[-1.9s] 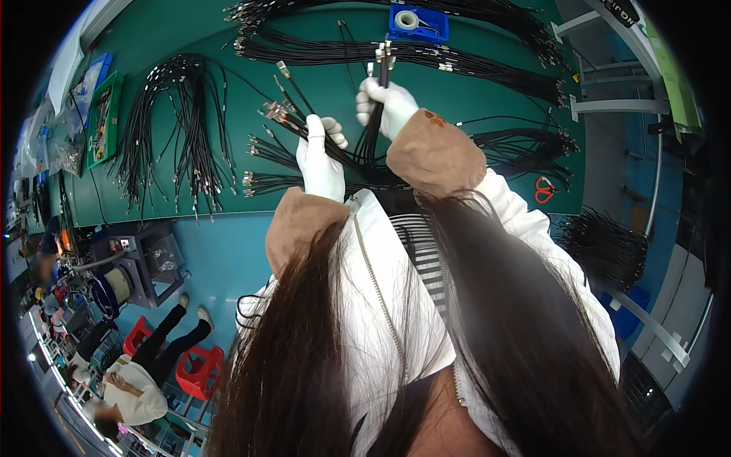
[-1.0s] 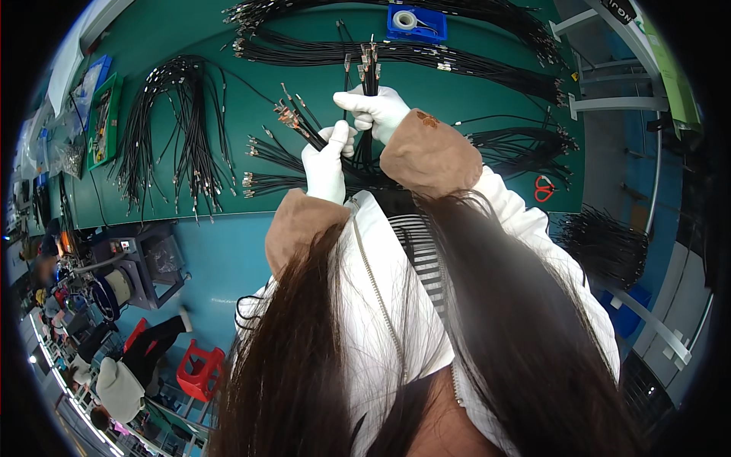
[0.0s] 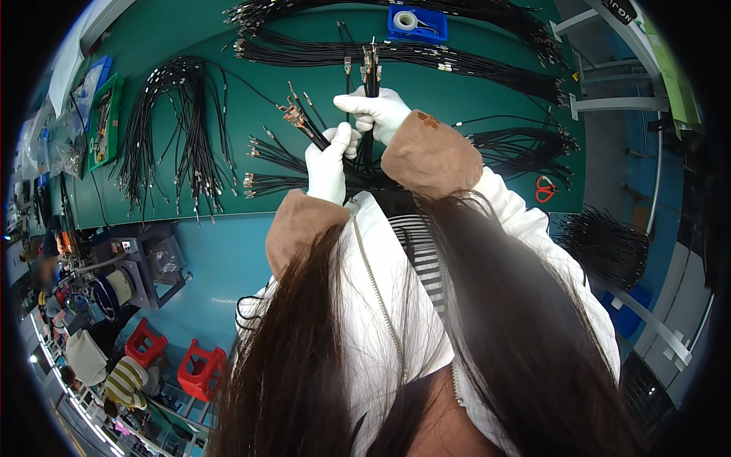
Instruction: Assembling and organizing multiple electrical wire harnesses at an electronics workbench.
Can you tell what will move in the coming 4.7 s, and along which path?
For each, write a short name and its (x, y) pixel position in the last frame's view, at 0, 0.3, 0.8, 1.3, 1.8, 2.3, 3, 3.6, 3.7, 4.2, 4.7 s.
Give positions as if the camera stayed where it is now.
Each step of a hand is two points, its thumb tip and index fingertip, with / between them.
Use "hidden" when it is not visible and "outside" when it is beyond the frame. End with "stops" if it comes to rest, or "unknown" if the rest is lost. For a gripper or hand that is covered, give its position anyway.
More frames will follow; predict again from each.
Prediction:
left hand: (344, 125)/(355, 135) (345, 125)/(356, 136) (346, 127)/(357, 137) (349, 130)/(358, 137) (340, 129)/(349, 123) (350, 133)/(349, 126) (351, 134)/(347, 133) (328, 126)/(335, 125) (324, 126)/(333, 125) (351, 136)/(346, 133) (351, 137)/(345, 135)
right hand: (342, 101)/(350, 105) (342, 100)/(357, 108) (339, 101)/(360, 108) (340, 104)/(352, 108) (341, 99)/(336, 93) (333, 110)/(333, 111) (340, 105)/(341, 106) stops

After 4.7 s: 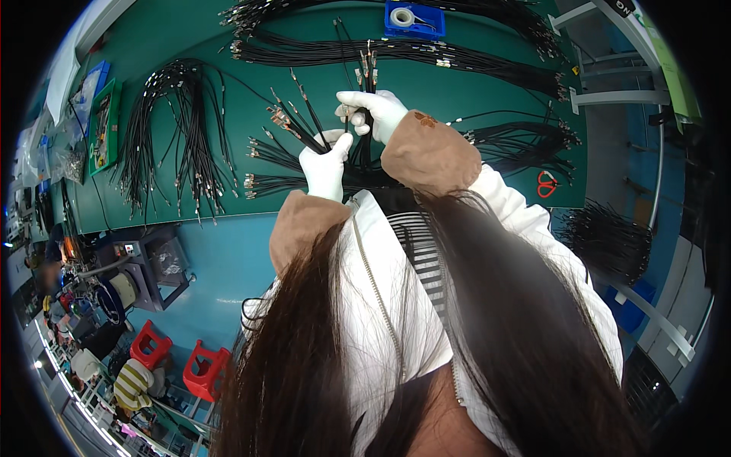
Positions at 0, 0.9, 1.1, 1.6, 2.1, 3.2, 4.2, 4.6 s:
left hand: (349, 136)/(343, 134) (350, 134)/(356, 134) (353, 132)/(358, 131) (347, 132)/(350, 130) (309, 130)/(328, 122) (336, 129)/(340, 130) (339, 133)/(337, 132) (342, 132)/(341, 133)
right hand: (341, 96)/(343, 108) (333, 107)/(329, 103) (331, 108)/(330, 107) (338, 107)/(336, 108) (345, 99)/(343, 101) (335, 104)/(337, 102) (339, 103)/(341, 108) (336, 108)/(336, 111)

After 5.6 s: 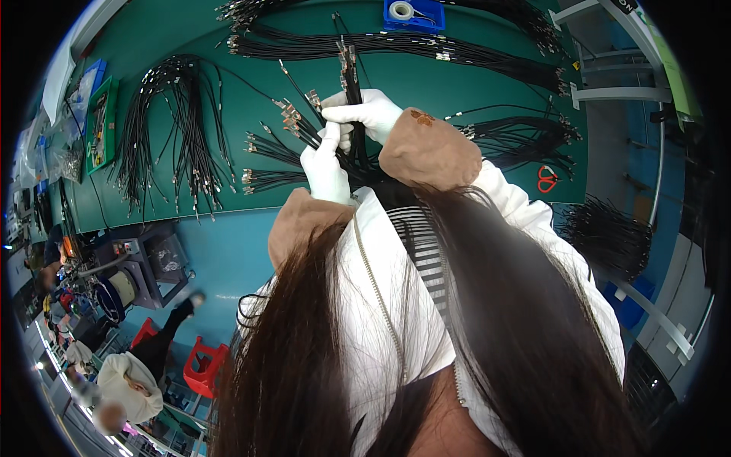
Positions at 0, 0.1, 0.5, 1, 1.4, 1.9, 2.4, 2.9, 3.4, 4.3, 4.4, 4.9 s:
left hand: (330, 124)/(343, 126) (332, 123)/(344, 126) (330, 123)/(344, 120) (335, 123)/(344, 123) (337, 126)/(343, 125) (325, 125)/(340, 124) (334, 123)/(345, 126) (338, 122)/(348, 126) (333, 124)/(340, 118) (348, 128)/(346, 121) (347, 128)/(346, 123) (338, 129)/(341, 121)
right hand: (330, 110)/(325, 110) (329, 112)/(326, 112) (336, 106)/(334, 108) (334, 104)/(332, 103) (333, 110)/(333, 108) (338, 103)/(335, 105) (331, 110)/(328, 108) (330, 109)/(333, 110) (339, 96)/(340, 98) (334, 107)/(335, 108) (334, 108)/(337, 109) (338, 101)/(339, 105)

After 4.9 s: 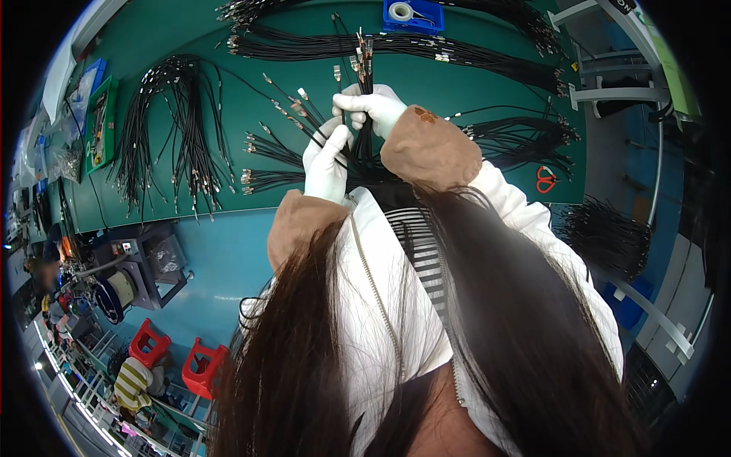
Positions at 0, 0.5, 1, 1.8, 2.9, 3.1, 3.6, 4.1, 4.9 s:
bundle of black cables with metal connectors: (361, 155) (358, 157) (363, 155) (359, 156) (360, 157) (368, 156) (387, 139) (367, 149) (359, 151)
pair of thin black cables: (343, 53) (343, 53) (343, 53) (343, 53) (343, 53) (343, 53) (343, 53) (343, 53) (352, 66)
left hand: (336, 129)/(339, 121) (337, 129)/(339, 123) (348, 129)/(349, 118) (349, 145)/(348, 119) (331, 122)/(340, 108) (337, 117)/(340, 103) (347, 92)/(355, 78) (340, 110)/(348, 99) (362, 121)/(359, 122)
right hand: (336, 102)/(337, 106) (313, 134)/(314, 123) (329, 109)/(333, 108) (329, 115)/(325, 113) (348, 95)/(344, 105) (376, 78)/(371, 91) (426, 46)/(422, 61) (364, 79)/(367, 89) (357, 97)/(377, 81)

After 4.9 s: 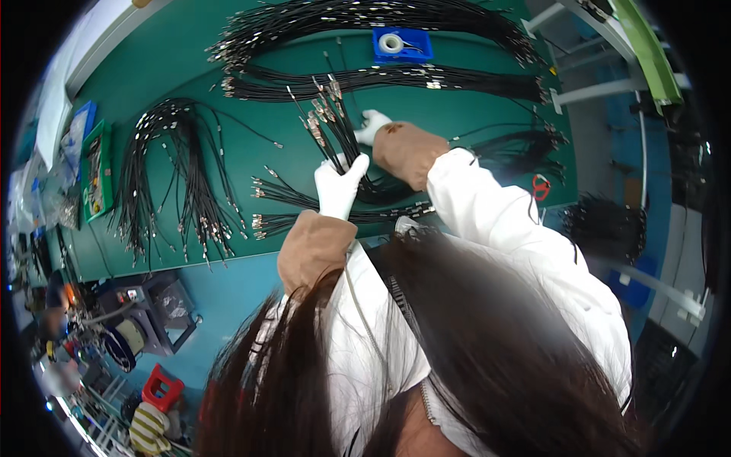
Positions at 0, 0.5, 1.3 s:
pair of thin black cables: (352, 105) (343, 119) hidden
left hand: (367, 159)/(365, 160) (342, 141)/(344, 152) (361, 165)/(359, 158)
right hand: (355, 132)/(370, 115) (364, 156)/(354, 141) (342, 175)/(340, 181)

